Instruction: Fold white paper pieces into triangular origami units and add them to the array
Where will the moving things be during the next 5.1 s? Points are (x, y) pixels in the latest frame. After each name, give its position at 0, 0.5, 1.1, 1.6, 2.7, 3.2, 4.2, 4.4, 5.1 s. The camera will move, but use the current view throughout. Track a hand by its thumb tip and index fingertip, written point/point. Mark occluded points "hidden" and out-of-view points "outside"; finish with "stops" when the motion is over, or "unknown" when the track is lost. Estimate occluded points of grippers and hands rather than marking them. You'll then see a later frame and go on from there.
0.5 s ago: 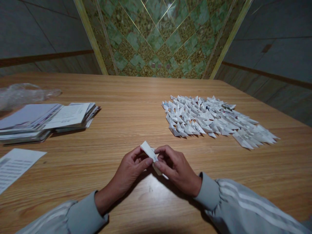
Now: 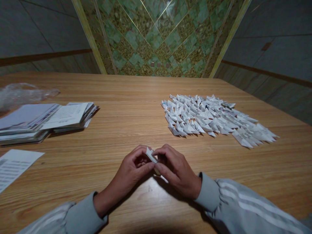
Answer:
small folded white paper: (154, 160) (156, 164) (160, 170) (159, 166) (162, 160) (156, 161) (153, 160) (151, 159) (152, 157)
left hand: (156, 163)/(155, 159) (160, 169)/(160, 166) (159, 165)/(158, 163) (161, 168)/(162, 162) (155, 165)/(154, 154) (148, 163)/(152, 154) (147, 155)/(146, 154) (146, 154)/(144, 152) (152, 157)/(146, 157)
right hand: (155, 165)/(152, 159) (155, 164)/(155, 154) (157, 163)/(157, 152) (161, 158)/(158, 150) (165, 160)/(159, 141) (162, 166)/(155, 145) (155, 160)/(153, 154) (155, 163)/(152, 157) (159, 157)/(157, 145)

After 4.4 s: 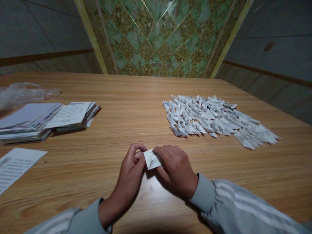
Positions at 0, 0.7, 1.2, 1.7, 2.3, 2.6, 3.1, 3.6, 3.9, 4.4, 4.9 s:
small folded white paper: (153, 159) (154, 157) (158, 161) (161, 153) (161, 153) (163, 151) (161, 157) (157, 165) (158, 163) (159, 162) (158, 164)
left hand: (147, 154)/(146, 152) (153, 157)/(148, 157) (154, 162)/(151, 166) (153, 155)/(149, 155) (158, 159)/(151, 158) (159, 157)/(157, 159) (152, 157)/(148, 152) (155, 159)/(146, 150) (154, 159)/(148, 155) (155, 156)/(155, 162) (157, 161)/(157, 163)
right hand: (157, 163)/(153, 157) (160, 157)/(158, 145) (164, 151)/(163, 160) (165, 147)/(166, 153) (156, 159)/(159, 155) (160, 156)/(161, 149) (158, 158)/(161, 160) (157, 162)/(158, 167) (168, 151)/(162, 148) (159, 155)/(161, 158) (157, 158)/(159, 160)

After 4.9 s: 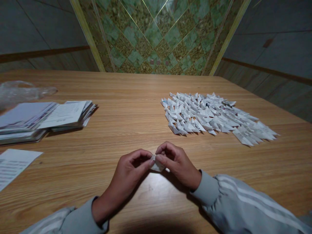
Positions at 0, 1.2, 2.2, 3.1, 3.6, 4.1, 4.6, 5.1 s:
small folded white paper: (156, 163) (155, 163) (151, 165) (158, 168) (151, 153) (151, 166) (151, 165) (150, 161)
left hand: (155, 160)/(155, 162) (153, 157)/(154, 163) (151, 156)/(150, 161) (154, 158)/(152, 167) (149, 151)/(148, 144) (147, 159)/(152, 145) (144, 170)/(145, 170) (143, 165)/(143, 168)
right hand: (155, 156)/(158, 159) (158, 154)/(163, 162) (157, 159)/(161, 165) (159, 152)/(164, 161) (164, 148)/(159, 145) (154, 177)/(151, 165) (153, 178)/(154, 167) (154, 165)/(156, 166)

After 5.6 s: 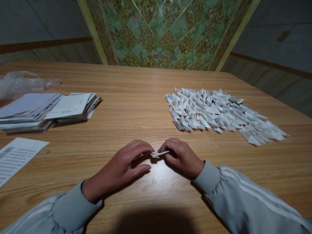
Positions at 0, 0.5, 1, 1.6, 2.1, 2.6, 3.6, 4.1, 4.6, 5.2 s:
small folded white paper: (159, 154) (159, 162) (157, 160) (156, 158) (156, 158) (156, 158) (157, 156) (159, 157) (157, 158) (156, 161)
left hand: (150, 164)/(154, 156) (152, 163)/(152, 166) (152, 163)/(151, 166) (151, 160)/(147, 161) (149, 156)/(145, 158) (147, 153)/(145, 156) (153, 159)/(155, 157) (154, 162)/(159, 157) (153, 156)/(154, 145) (153, 156)/(151, 151)
right hand: (166, 153)/(161, 156) (166, 155)/(159, 159) (159, 173)/(159, 164) (161, 158)/(164, 158) (163, 155)/(165, 157) (160, 156)/(164, 155) (161, 151)/(165, 150) (165, 152)/(164, 151) (161, 157)/(163, 154) (158, 159)/(159, 155)

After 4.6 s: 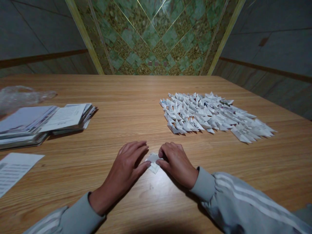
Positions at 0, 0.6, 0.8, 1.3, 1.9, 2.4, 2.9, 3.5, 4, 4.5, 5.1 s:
small folded white paper: (154, 162) (153, 166) (150, 166) (151, 165) (151, 169) (151, 161) (153, 159) (154, 157) (155, 158) (155, 157) (152, 159)
left hand: (149, 162)/(150, 150) (149, 161)/(148, 156) (152, 168)/(149, 150) (148, 164)/(150, 170) (151, 166)/(152, 165) (146, 162)/(149, 159) (148, 165)/(147, 168) (148, 161)/(145, 164) (149, 161)/(153, 158) (152, 162)/(154, 160) (151, 159)/(152, 162)
right hand: (158, 162)/(160, 159) (155, 163)/(156, 159) (155, 163)/(157, 162) (153, 160)/(157, 165) (152, 162)/(157, 167) (156, 159)/(158, 163) (156, 160)/(160, 162) (159, 156)/(163, 157) (159, 157)/(163, 155) (158, 157)/(158, 158) (151, 161)/(156, 162)

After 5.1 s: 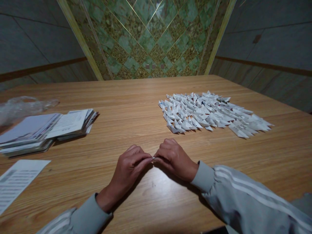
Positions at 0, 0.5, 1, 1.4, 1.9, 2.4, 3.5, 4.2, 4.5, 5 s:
small folded white paper: (153, 158) (153, 160) (155, 163) (155, 160) (155, 149) (147, 151) (155, 158) (155, 194) (155, 194) (153, 158)
left hand: (152, 158)/(153, 161) (149, 157)/(149, 163) (151, 160)/(149, 165) (150, 157)/(148, 162) (147, 151)/(145, 155) (150, 155)/(148, 157) (153, 160)/(151, 158) (149, 159)/(151, 158) (145, 156)/(147, 153) (153, 157)/(155, 150)
right hand: (151, 160)/(157, 161) (156, 158)/(157, 161) (155, 160)/(159, 165) (155, 157)/(156, 164) (160, 151)/(151, 147) (153, 160)/(146, 155) (158, 157)/(151, 155) (151, 161)/(150, 162) (153, 216)/(147, 188) (153, 164)/(150, 162)

